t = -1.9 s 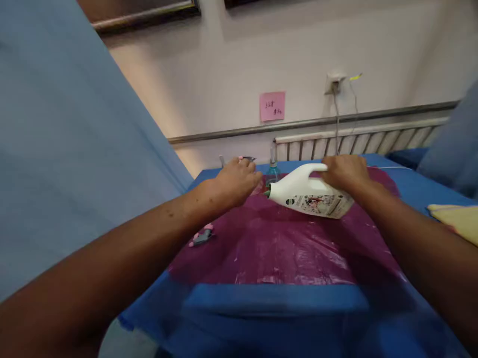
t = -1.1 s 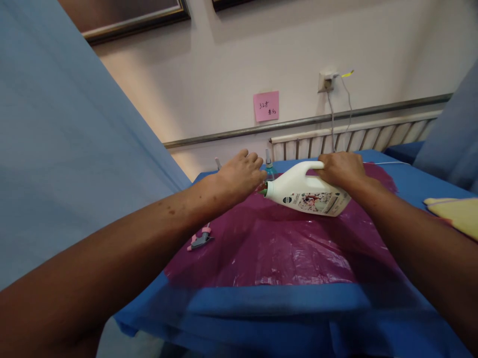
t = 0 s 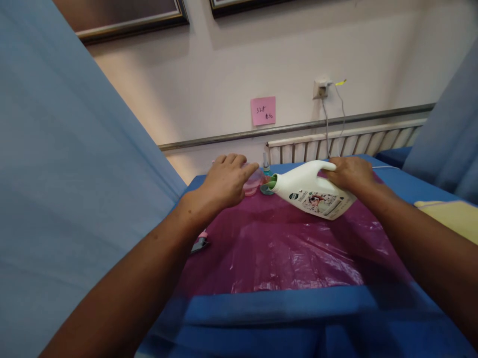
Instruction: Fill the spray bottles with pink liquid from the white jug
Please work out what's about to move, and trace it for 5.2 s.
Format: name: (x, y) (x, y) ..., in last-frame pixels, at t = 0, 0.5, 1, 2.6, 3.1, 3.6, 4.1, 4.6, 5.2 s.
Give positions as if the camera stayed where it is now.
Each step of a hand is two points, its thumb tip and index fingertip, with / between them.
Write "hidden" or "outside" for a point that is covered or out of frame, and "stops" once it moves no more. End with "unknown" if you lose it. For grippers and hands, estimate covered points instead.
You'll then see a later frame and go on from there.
white jug with green spout: (314, 191) (326, 189) hidden (343, 186) stops
clear pink spray bottle: (252, 184) (264, 188) (261, 197) hidden hidden (264, 213) stops
pink and grey spray head: (200, 242) (200, 242) (200, 242) (200, 242) (200, 251) (203, 175) (255, 153) (257, 184) (260, 187)
left hand: (242, 184)/(255, 169) (266, 204)/(260, 181) (268, 209)/(255, 189) unknown
right hand: (322, 170)/(329, 170) (338, 170)/(344, 173) unknown

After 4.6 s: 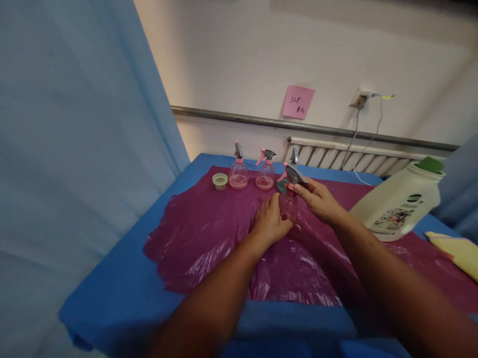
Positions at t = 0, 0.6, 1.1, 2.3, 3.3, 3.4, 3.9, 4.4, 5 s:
left hand: (290, 216)/(283, 198) (288, 217)/(284, 198) (290, 216)/(285, 199) (290, 208)/(290, 184) stops

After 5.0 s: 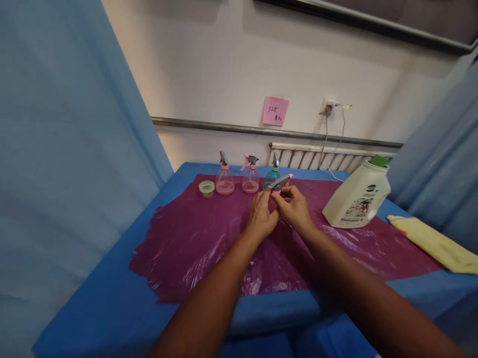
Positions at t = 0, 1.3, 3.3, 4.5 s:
clear pink spray bottle: (273, 203) (282, 197) hidden (298, 178)
pink and grey spray head: (280, 183) (294, 171) (299, 161) (299, 161)
teal spray bottle: (271, 179) (271, 179) (271, 179) (278, 212)
green and grey spray head: (276, 160) (276, 160) (278, 160) (289, 186)
left hand: (277, 207)/(275, 189) (279, 207)/(266, 184) (329, 249)/(338, 234) (288, 222)/(274, 200)
right hand: (272, 193)/(276, 192) (287, 180)/(288, 179) (279, 164)/(281, 159) (284, 200)/(288, 182)

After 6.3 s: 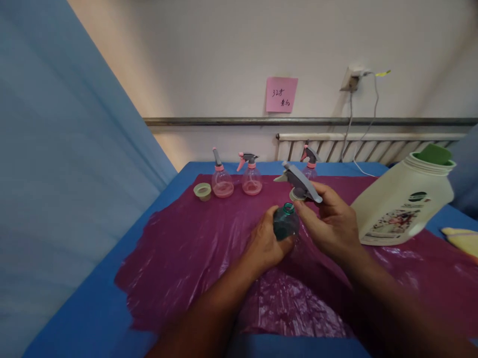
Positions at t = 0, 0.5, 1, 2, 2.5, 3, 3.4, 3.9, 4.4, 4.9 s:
white jug with green spout: (403, 201) (403, 201) (403, 201) (403, 201) (403, 201) (401, 197) (406, 200) (382, 204) (362, 209) (352, 211)
teal spray bottle: (285, 222) (290, 222) (294, 223) (274, 225) (271, 218) (267, 212) (255, 205) (258, 201) (259, 202) (254, 202)
green and grey spray head: (299, 184) (298, 197) (176, 273) (185, 258) stops
right hand: (297, 203)/(296, 188) (294, 221)/(289, 195) (192, 265)/(182, 273) (293, 223)/(278, 209) (441, 192)/(452, 183) (407, 192)/(401, 190) (416, 188)/(408, 184) (389, 191)/(382, 179) (371, 188)/(362, 181) (361, 185)/(359, 185)

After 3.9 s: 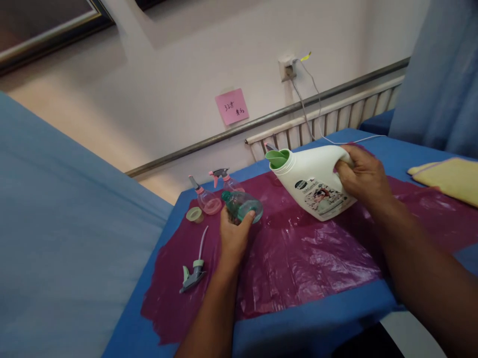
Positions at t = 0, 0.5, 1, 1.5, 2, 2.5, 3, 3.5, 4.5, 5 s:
white jug with green spout: (316, 182) (309, 189) (306, 191) (304, 191) (300, 194) (296, 197) (296, 199) (294, 200) (292, 202) (291, 202)
teal spray bottle: (243, 208) (245, 210) (237, 213) (235, 219) (226, 213) (224, 217) (221, 222) (221, 224) stops
left hand: (253, 211)/(238, 201) (254, 214)/(237, 203) (247, 218)/(229, 207) (246, 228)/(230, 208) (233, 229)/(221, 200) (225, 233)/(219, 205) (217, 239)/(220, 209) (215, 240)/(220, 210) (213, 244)/(222, 215) (211, 244)/(223, 214)
right hand: (336, 163)/(330, 154) (323, 165)/(316, 160) (317, 164)/(318, 164) (316, 164)/(316, 163) (307, 167)/(308, 164) (298, 168)/(302, 166) (296, 170)/(297, 169) (291, 173)/(292, 172) (284, 178)/(287, 173) (285, 179)/(286, 175)

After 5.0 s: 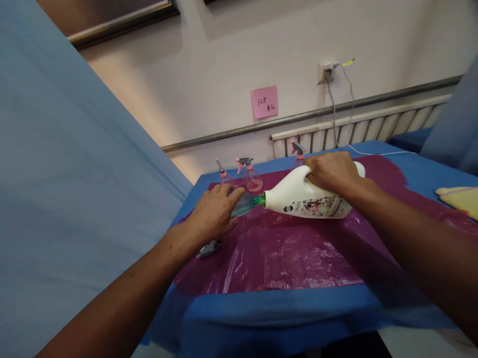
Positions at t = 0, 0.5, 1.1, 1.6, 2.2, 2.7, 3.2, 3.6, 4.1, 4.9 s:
teal spray bottle: (243, 204) (243, 203) (243, 203) (244, 204) (245, 203) (246, 202) (246, 202) (246, 201) (248, 200) (250, 196)
left hand: (232, 217)/(245, 194) (231, 216)/(245, 194) (230, 216)/(246, 194) (230, 215)/(245, 192) (230, 214)/(245, 192) (230, 212)/(246, 190) (229, 211)/(248, 190) (230, 209)/(248, 190) (231, 204)/(251, 188) (234, 197)/(255, 184)

